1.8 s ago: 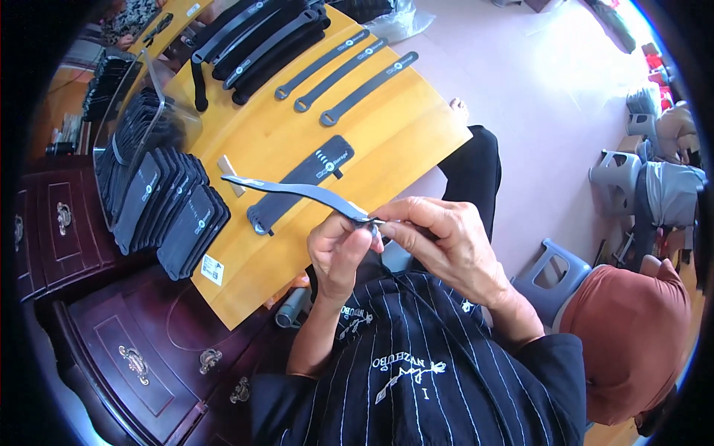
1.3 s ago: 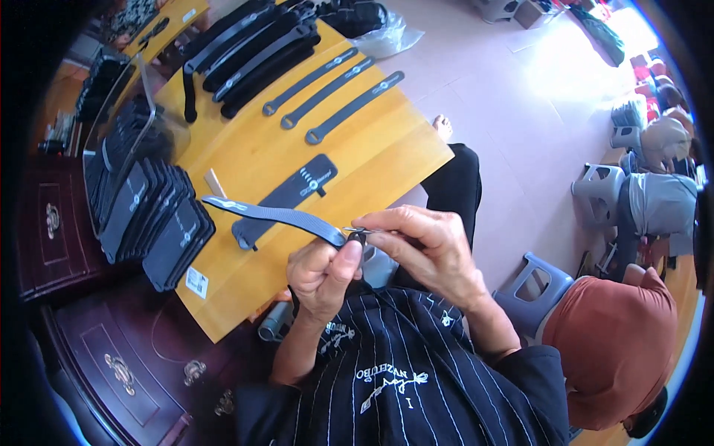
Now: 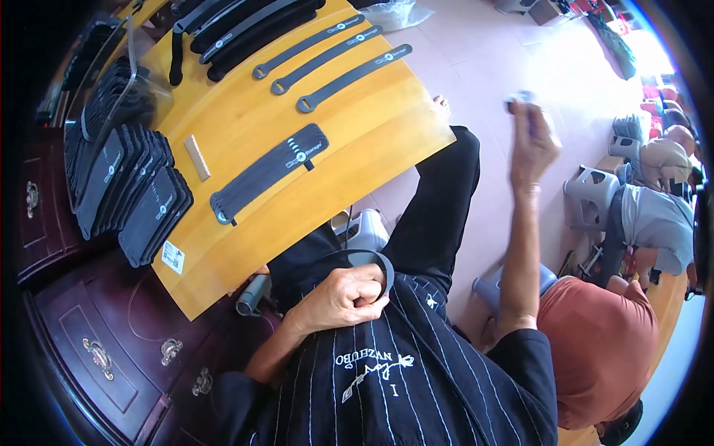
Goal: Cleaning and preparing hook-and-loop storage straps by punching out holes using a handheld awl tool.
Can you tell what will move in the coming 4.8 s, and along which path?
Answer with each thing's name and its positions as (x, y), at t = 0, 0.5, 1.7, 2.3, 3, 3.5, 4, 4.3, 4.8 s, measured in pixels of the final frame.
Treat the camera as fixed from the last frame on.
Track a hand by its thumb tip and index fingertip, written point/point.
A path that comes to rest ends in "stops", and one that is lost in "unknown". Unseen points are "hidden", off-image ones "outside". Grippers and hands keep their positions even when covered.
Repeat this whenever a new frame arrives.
small awl with purple handle: (479, 108) (372, 112) (371, 216) (376, 155) (371, 137) (372, 130) stops
gray hook-and-loop strap: (377, 259) (383, 284) (319, 240) (291, 210) (275, 195) (274, 191) stops
gray hook-and-loop strap: (518, 103) (419, 89) (378, 97) stops
left hand: (384, 303)/(358, 301) (367, 289)/(370, 278) (278, 254)/(278, 243) (239, 243)/(245, 232) (232, 229)/(225, 220) (229, 224)/(221, 223) stops
right hand: (518, 103)/(519, 106) (367, 118)/(378, 114) (357, 235)/(363, 223) (355, 177)/(358, 175) (352, 156)/(358, 154) (352, 153)/(361, 150) stops

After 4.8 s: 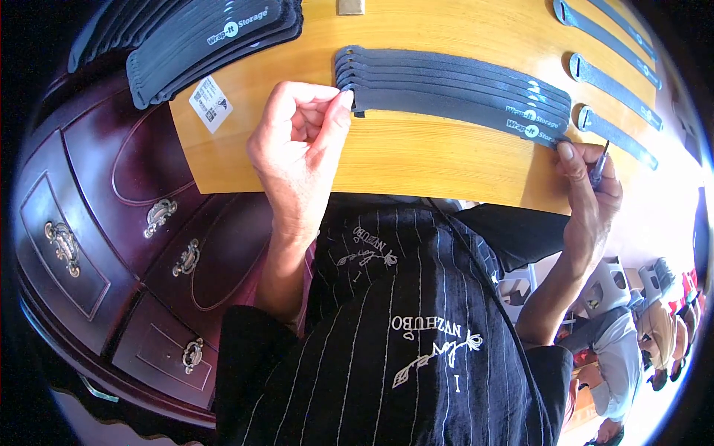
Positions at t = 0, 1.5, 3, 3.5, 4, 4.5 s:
small awl with purple handle: (599, 165) (579, 154) (586, 144) (512, 103) (620, 162) (551, 193)
gray hook-and-loop strap: (619, 137) (619, 137) (619, 137) (619, 137) (611, 164) (478, 176)
left hand: (347, 100)/(334, 99) (333, 96)/(321, 96) (348, 99)/(331, 100) (343, 86)/(350, 93) (440, 152)/(442, 142) (392, 159)/(393, 148)
right hand: (565, 150)/(567, 150) (550, 136)/(554, 144) (554, 131)/(561, 133) (499, 103)/(518, 118) (608, 160)/(617, 156) (531, 197)/(545, 191)

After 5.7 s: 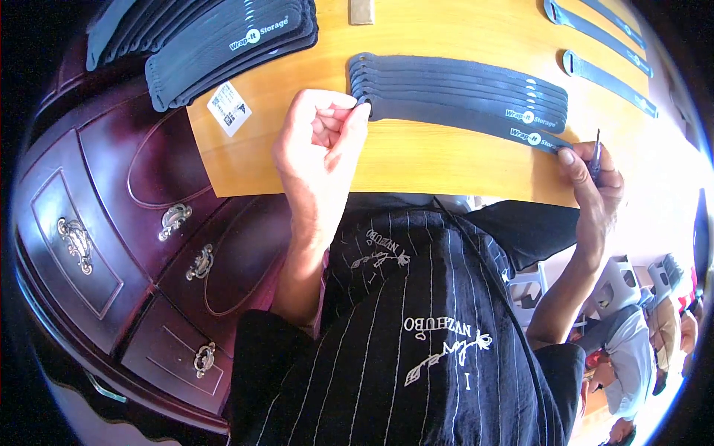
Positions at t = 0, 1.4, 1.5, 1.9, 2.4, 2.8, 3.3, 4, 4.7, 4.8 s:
small awl with purple handle: (596, 157) (582, 147) (581, 146) (585, 140) (580, 143) (534, 108) (622, 138) (576, 186) (594, 157) (594, 157)
gray hook-and-loop strap: (612, 83) (612, 83) (612, 83) (612, 83) (612, 83) (612, 83) (600, 120) (466, 159) (462, 123) (461, 123)
left hand: (364, 110)/(350, 107) (358, 105)/(344, 107) (358, 105)/(344, 107) (366, 106)/(351, 106) (362, 103)/(356, 101) (387, 95)/(394, 94) (468, 175)/(471, 160) (376, 146)/(380, 133) (363, 116)/(350, 112) (360, 115)/(347, 111)
right hand: (562, 153)/(568, 157) (554, 133)/(557, 146) (553, 132)/(559, 147) (555, 129)/(565, 143) (547, 125)/(557, 142) (522, 107)/(529, 114) (597, 132)/(605, 133) (549, 186)/(551, 179) (560, 153)/(565, 154) (559, 153)/(564, 154)

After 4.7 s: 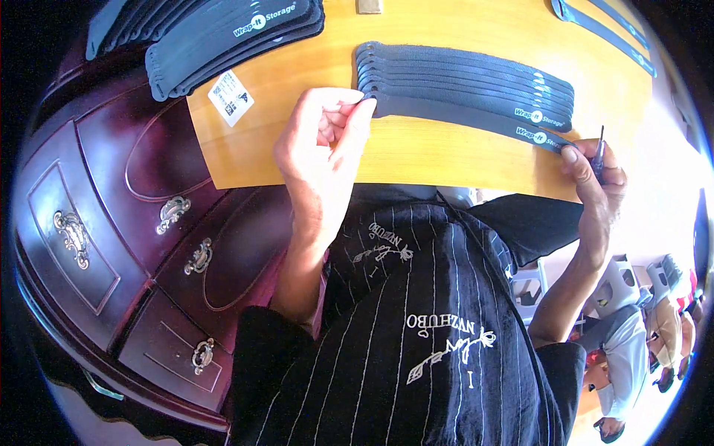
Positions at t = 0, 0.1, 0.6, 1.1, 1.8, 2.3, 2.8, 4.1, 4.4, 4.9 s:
small awl with purple handle: (599, 155) (599, 155) (608, 159) (593, 148) (586, 142) (586, 133) (598, 136) (593, 38) (596, 73) (538, 201)
gray hook-and-loop strap: (608, 35) (608, 35) (608, 35) (608, 35) (608, 35) (608, 35) (608, 35) (609, 40) (599, 70) (522, 206)
left hand: (369, 107)/(356, 102) (366, 106)/(353, 101) (371, 102)/(358, 99) (366, 101)/(351, 99) (363, 101)/(348, 99) (362, 100)/(347, 100) (366, 87)/(360, 87) (430, 134)/(445, 123) (501, 175)/(512, 162) (483, 194)/(486, 140)
right hand: (565, 149)/(570, 151) (564, 149)/(569, 151) (572, 147)/(574, 154) (560, 136)/(565, 146) (557, 128)/(561, 143) (550, 128)/(564, 134) (562, 123)/(569, 134) (594, 49)/(597, 40) (595, 80)/(601, 72) (527, 211)/(540, 187)

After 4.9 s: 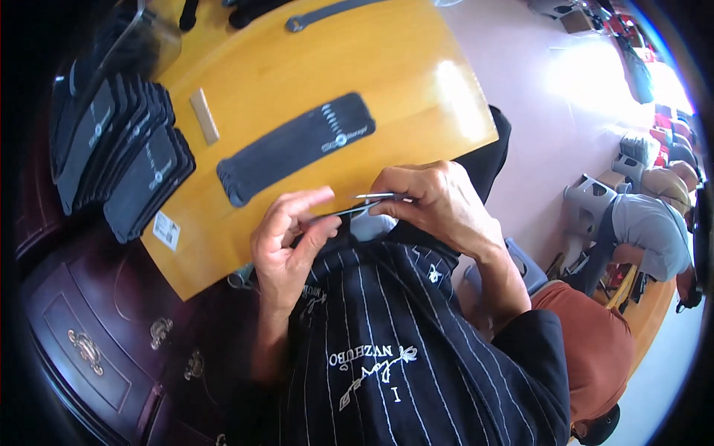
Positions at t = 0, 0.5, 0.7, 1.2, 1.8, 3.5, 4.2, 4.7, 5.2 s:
small awl with purple handle: (386, 196) (416, 165) (421, 153) (420, 129) (421, 126) (400, 133) (397, 114) (408, 110) (317, 152)
gray hook-and-loop strap: (355, 210) (318, 202) (306, 196) (293, 180) (295, 177) (308, 168) (303, 169) (295, 166) (295, 166)
left hand: (332, 221)/(311, 184) (263, 224)/(269, 212) (256, 225)/(260, 211) (244, 210)/(236, 205) (245, 206)/(236, 209) (238, 208)/(232, 211) (241, 203)/(236, 207) (229, 204)/(239, 203) (246, 180)/(268, 181)
right hand: (380, 210)/(380, 185) (399, 180)/(401, 172) (395, 172)/(407, 171) (394, 149)/(405, 149) (390, 145)/(404, 146) (373, 143)/(391, 146) (374, 137)/(389, 128) (376, 126)/(393, 135) (300, 164)/(322, 179)

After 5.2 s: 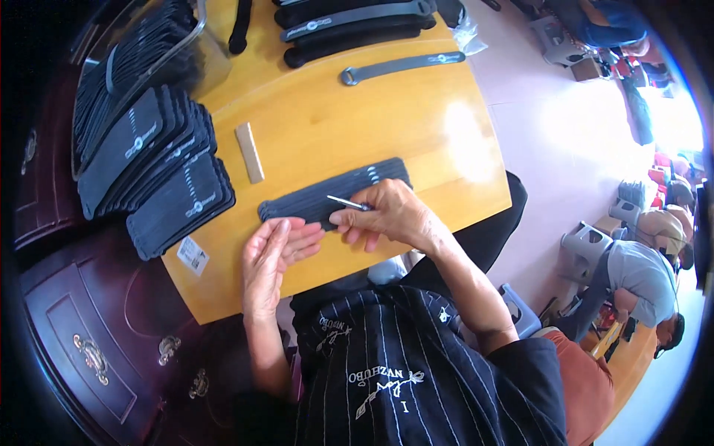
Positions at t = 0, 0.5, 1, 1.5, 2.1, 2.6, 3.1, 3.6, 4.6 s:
small awl with purple handle: (353, 204) (401, 170) (403, 73) (431, 244) (427, 230) (433, 196) (434, 185) (438, 185) (447, 192)
gray hook-and-loop strap: (403, 65) (403, 65) (407, 78) (412, 246) (346, 253) (341, 227) (337, 219) (338, 218) (349, 218)
left hand: (282, 220)/(301, 223) (277, 223)/(296, 226) (255, 220)/(291, 207) (325, 260)/(323, 224) (288, 264)/(293, 256) (279, 249)/(275, 239) (277, 241)/(269, 241) (277, 240)/(270, 241) (270, 246)/(256, 245)
right hand: (337, 214)/(353, 229) (387, 177)/(402, 188) (396, 77)/(400, 68) (410, 250)/(414, 237) (408, 244)/(414, 234) (410, 211)/(418, 210) (410, 200)/(422, 202) stops

